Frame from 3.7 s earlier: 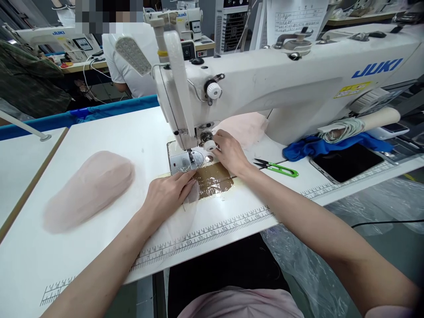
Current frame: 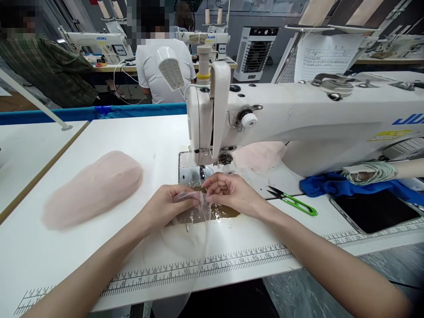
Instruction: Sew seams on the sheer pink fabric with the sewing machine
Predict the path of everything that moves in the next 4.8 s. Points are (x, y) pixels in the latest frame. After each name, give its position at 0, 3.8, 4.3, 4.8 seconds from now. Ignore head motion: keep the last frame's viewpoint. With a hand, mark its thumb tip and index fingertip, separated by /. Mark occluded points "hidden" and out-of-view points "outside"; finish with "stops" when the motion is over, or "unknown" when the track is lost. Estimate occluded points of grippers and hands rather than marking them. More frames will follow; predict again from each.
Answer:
sheer pink fabric piece: (189, 228) hidden hidden (194, 220)

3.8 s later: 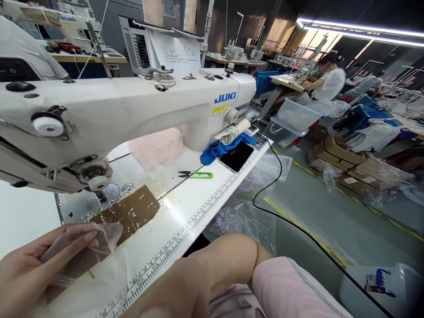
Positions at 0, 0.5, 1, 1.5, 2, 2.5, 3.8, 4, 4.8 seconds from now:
sheer pink fabric piece: hidden hidden (93, 259) (85, 271) (80, 283) (87, 269) (94, 256) (94, 255) (73, 257)

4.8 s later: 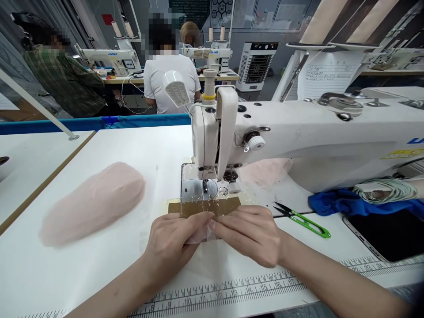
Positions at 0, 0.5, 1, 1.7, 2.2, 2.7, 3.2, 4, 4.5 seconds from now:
sheer pink fabric piece: (201, 237) (199, 250) (204, 228) (212, 221) (211, 219) (212, 217) (211, 216) (201, 212) (205, 204)
left hand: (201, 222)/(210, 215) (209, 240)/(209, 250) (199, 215)/(200, 196) (209, 217)/(213, 202) (211, 216)/(210, 199) (210, 214)/(211, 199) (210, 213)/(210, 195) (196, 253)/(201, 243) (204, 209)/(208, 200)
right hand: (223, 229)/(214, 228) (220, 239)/(217, 246) (214, 206)/(212, 213) (217, 204)/(214, 204) (215, 205)/(215, 206) (216, 204)/(214, 204) (214, 203)/(215, 203) (224, 212)/(219, 219) (221, 202)/(214, 203)

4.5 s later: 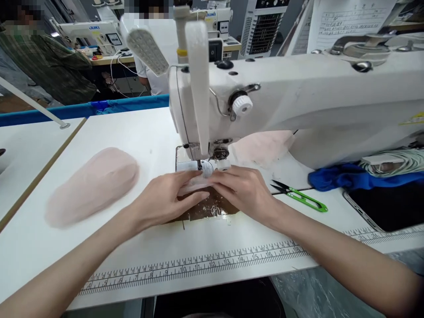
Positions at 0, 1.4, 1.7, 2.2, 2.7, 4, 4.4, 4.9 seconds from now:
sheer pink fabric piece: (197, 185) (197, 185) (198, 182) (197, 179) (197, 179) (195, 177) (195, 178) (201, 193)
left hand: (197, 189)/(201, 180) (195, 203)/(207, 191) (195, 196)/(206, 184) (193, 190)/(205, 180) (193, 193)/(203, 184) (191, 188)/(202, 178) (200, 198)/(199, 173) (187, 184)/(199, 177)
right hand: (213, 181)/(207, 183) (217, 189)/(211, 196) (218, 184)/(210, 190) (216, 181)/(208, 185) (215, 182)/(207, 187) (219, 176)/(209, 182) (220, 176)/(209, 181) (219, 185)/(210, 192)

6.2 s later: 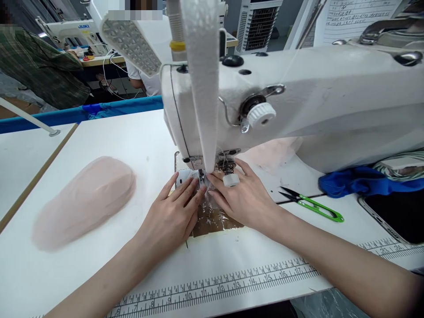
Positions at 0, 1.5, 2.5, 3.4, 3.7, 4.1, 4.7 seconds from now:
sheer pink fabric piece: (207, 196) (203, 188) (204, 190) (202, 187) (204, 186) (203, 184) (201, 183)
left hand: (196, 205)/(207, 189) (198, 204)/(206, 190) (199, 206)/(205, 191) (201, 204)/(204, 186) (203, 206)/(206, 190) (201, 205)/(203, 189) (202, 201)/(201, 180)
right hand: (211, 189)/(212, 183) (216, 193)/(210, 198) (219, 196)/(210, 202) (220, 192)/(210, 198) (216, 193)/(208, 196) (211, 200)/(207, 195) (208, 195)/(206, 187)

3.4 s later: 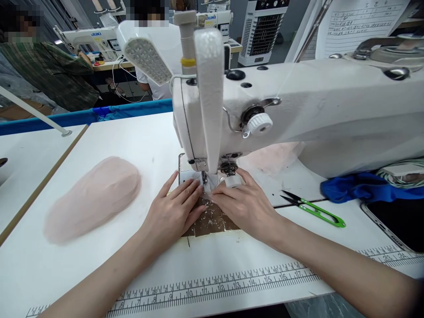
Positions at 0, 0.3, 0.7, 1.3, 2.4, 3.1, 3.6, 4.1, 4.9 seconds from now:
sheer pink fabric piece: (205, 188) (207, 187) (206, 185) (205, 184) (202, 181) (204, 232) (151, 309) hidden (29, 253)
left hand: (204, 204)/(207, 187) (205, 207)/(209, 191) (204, 205)/(206, 190) (205, 201)/(204, 181) (204, 200)/(200, 175) (187, 211)/(185, 218) (133, 268)/(149, 258) unknown
right hand: (222, 193)/(213, 198) (218, 194)/(211, 197) (213, 201)/(210, 196) (211, 196)/(209, 188) (224, 184)/(218, 184) (229, 222)/(225, 224) outside/(197, 290) (122, 313)/outside (83, 222)/(40, 176)

